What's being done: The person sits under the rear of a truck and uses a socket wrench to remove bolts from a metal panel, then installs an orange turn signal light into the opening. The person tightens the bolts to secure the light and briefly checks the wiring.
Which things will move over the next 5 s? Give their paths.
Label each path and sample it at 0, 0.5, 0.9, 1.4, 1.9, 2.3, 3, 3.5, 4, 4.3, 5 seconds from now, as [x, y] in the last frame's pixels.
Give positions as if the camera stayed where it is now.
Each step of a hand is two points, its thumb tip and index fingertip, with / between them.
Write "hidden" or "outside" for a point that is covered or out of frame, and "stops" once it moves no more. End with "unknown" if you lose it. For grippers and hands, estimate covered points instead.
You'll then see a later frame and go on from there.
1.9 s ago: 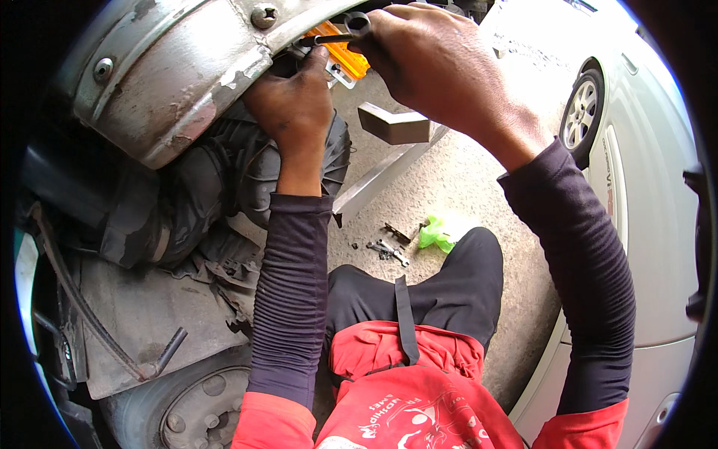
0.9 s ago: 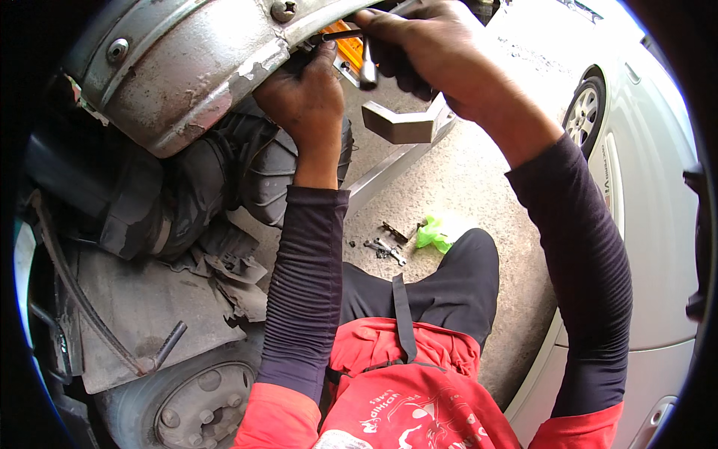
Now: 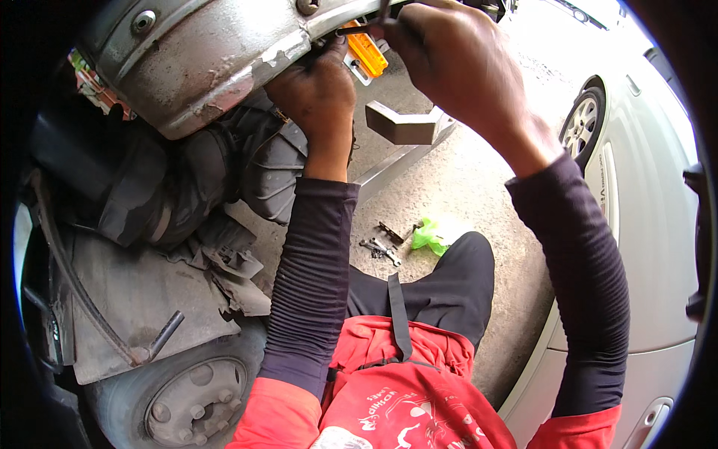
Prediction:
Y-shaped metal socket wrench: [379, 25] [389, 36] [368, 29] [391, 36] [388, 27] [382, 34] [385, 32] [390, 30] [392, 37] [384, 26] [390, 27]
right hand: [394, 48]/[409, 34] [403, 18]/[413, 39] [388, 26]/[410, 32] [408, 20]/[407, 42] [404, 29]/[408, 7] [407, 36]/outside [418, 31]/[421, 9] [398, 37]/[402, 18] [398, 27]/[410, 40] [405, 33]/[413, 13] [421, 17]/[421, 28]

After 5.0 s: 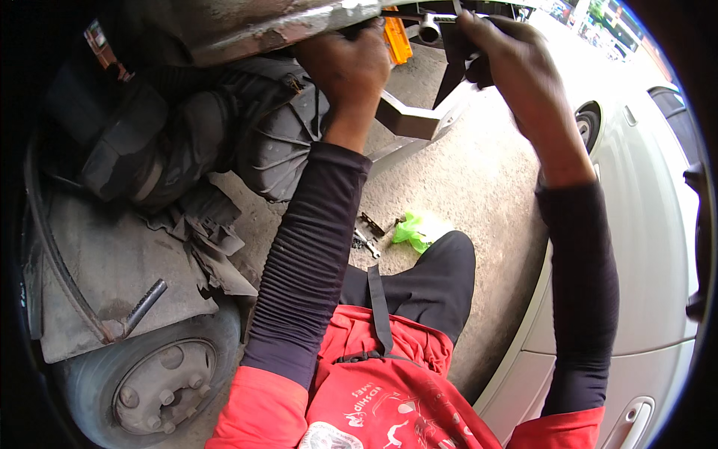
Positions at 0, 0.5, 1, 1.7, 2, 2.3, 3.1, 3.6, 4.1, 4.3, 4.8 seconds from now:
Y-shaped metal socket wrench: [430, 20] [435, 25] [433, 19] [430, 25] [432, 20] [427, 22] [461, 27] [484, 37] [494, 34] [481, 31] [480, 42]
left hand: [374, 18]/outside [378, 20]/[361, 2] [375, 13]/[354, 4] [377, 18]/outside [384, 13]/outside [374, 19]/[356, 2] [382, 16]/[356, 1] [394, 19]/[378, 13] [409, 25]/[378, 4] [413, 24]/[381, 1] [413, 20]/[389, 16]
right hand: [462, 18]/[458, 27] [456, 30]/[458, 13] [449, 29]/outside [438, 16]/[433, 34] [441, 36]/[450, 16] [469, 35]/[475, 32] [468, 19]/[449, 31] [469, 26]/[455, 31] [481, 25]/[473, 36] [498, 39]/[497, 29] [477, 35]/[464, 37]

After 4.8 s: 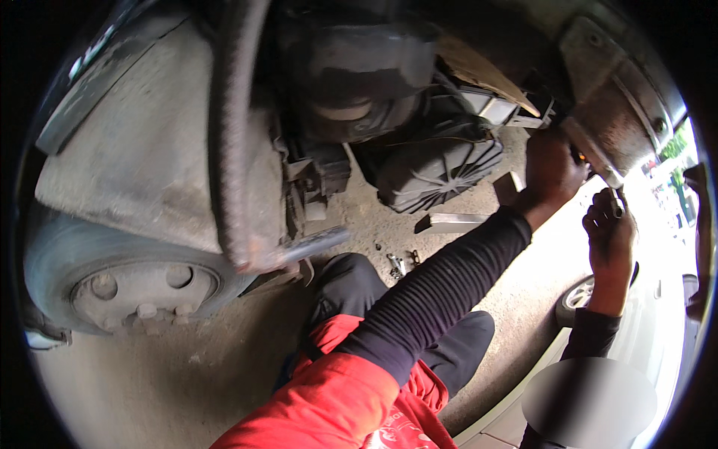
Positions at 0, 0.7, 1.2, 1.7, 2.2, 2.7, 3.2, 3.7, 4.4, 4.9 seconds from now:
Y-shaped metal socket wrench: [616, 202] [613, 180] [611, 175] [614, 179] [612, 178] [623, 183] [616, 177] [602, 185] [597, 187] [598, 189]
left hand: [590, 156]/[579, 141] [580, 141]/[575, 129] [591, 146]/[589, 132] [590, 152]/[586, 133] [582, 148]/[573, 123] [569, 159]/[573, 136] [583, 142]/[582, 110] [573, 145]/[568, 127] [579, 148]/[574, 122] [574, 148]/[576, 122]
right hand: [617, 197]/[609, 191] [622, 182]/[614, 172] [612, 182]/[618, 170] [616, 194]/[623, 182] [607, 204]/[626, 171] [606, 179]/[609, 200] [608, 173]/[602, 170] [602, 191]/[607, 173] [591, 189]/[597, 165] [594, 178]/[598, 182]

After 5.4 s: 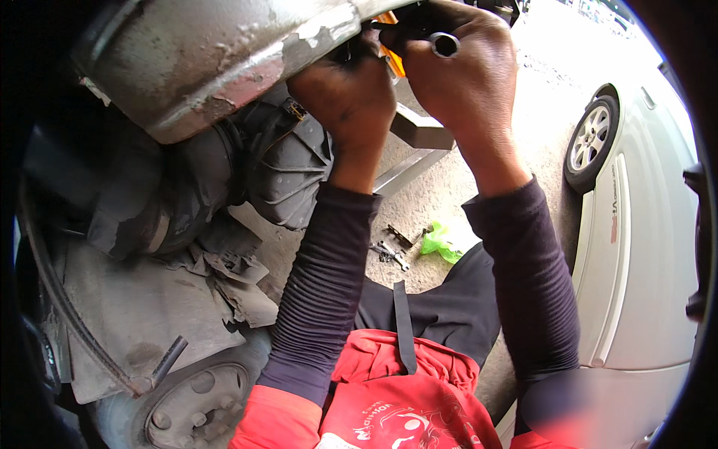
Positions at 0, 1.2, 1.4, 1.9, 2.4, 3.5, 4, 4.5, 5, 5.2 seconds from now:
Y-shaped metal socket wrench: [438, 43] [465, 88] [462, 80] [447, 87] [457, 76] [486, 76] [494, 70] [477, 74] [486, 60] [473, 82]
left hand: [371, 30]/[349, 13] [369, 78]/[377, 76] [375, 79]/[380, 72] [359, 72]/[366, 60] [373, 75]/[383, 70] [424, 63]/[384, 47] [407, 65]/[390, 66] [406, 70]/[390, 70] [399, 66]/[381, 62] [400, 72]/[385, 61]
right hand: [415, 44]/[404, 38] [461, 97]/[444, 67] [450, 98]/[440, 65] [442, 93]/[425, 67] [454, 80]/[442, 62] [485, 61]/[491, 69] [509, 93]/[494, 55] [481, 57]/[482, 65] [474, 77]/[471, 72] [472, 73]/[462, 60]

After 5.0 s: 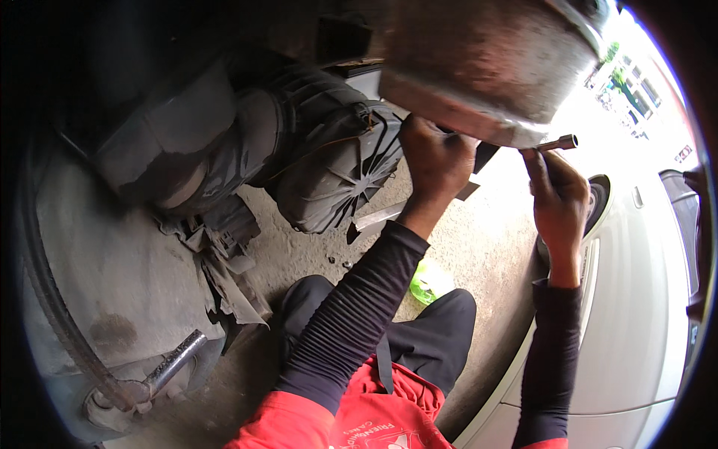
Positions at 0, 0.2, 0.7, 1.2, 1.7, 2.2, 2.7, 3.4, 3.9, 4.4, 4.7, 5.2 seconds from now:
Y-shaped metal socket wrench: [543, 147] [523, 158] [502, 158] [500, 157] [476, 159] [465, 150] [464, 144] [460, 146] [459, 145] [480, 152] [500, 153] [510, 158]
left hand: [475, 121]/[460, 110] [469, 125]/[458, 108] [463, 129]/[459, 118] [451, 126]/[452, 116] [412, 131]/[411, 119] [414, 129]/[414, 116] [428, 132]/[425, 116] [419, 129]/[421, 122] [410, 124]/[413, 115] [431, 130]/[435, 121] [451, 123]/[451, 118] [467, 132]/[470, 105]
right hand: [530, 157]/[526, 150] [528, 152]/[519, 136] [481, 153]/[488, 133] [478, 146]/[485, 128] [453, 146]/[464, 127] [454, 145]/[459, 132] [448, 139]/[461, 125] [442, 132]/[460, 122] [443, 131]/[458, 123] [457, 142]/[478, 122] [477, 128]/[490, 126] [482, 133]/[484, 134]

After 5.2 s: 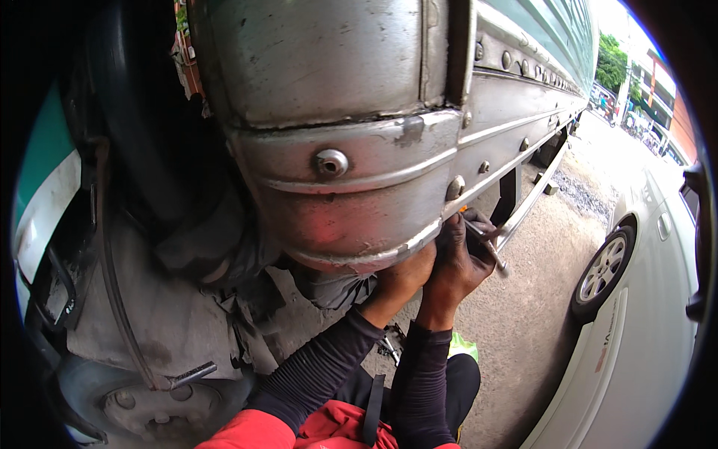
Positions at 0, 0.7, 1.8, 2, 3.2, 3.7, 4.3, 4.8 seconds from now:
Y-shaped metal socket wrench: [485, 237] [488, 243] [490, 229] [485, 236] [496, 221] [499, 218] [495, 225] [495, 224]
left hand: [442, 219]/[445, 191] [443, 220]/[432, 195] [442, 233]/[440, 219] [448, 233]/[443, 217] [450, 212]/[439, 194] [443, 213]/[439, 201] [441, 208]/[438, 204] [442, 209]/[438, 207]
right hand: [454, 218]/[459, 218] [457, 214]/[464, 206] [460, 215]/[471, 209] [458, 221]/[487, 205] [510, 246]/[502, 211] [508, 230]/[512, 214] [509, 227]/[511, 222] [501, 213]/[496, 227]

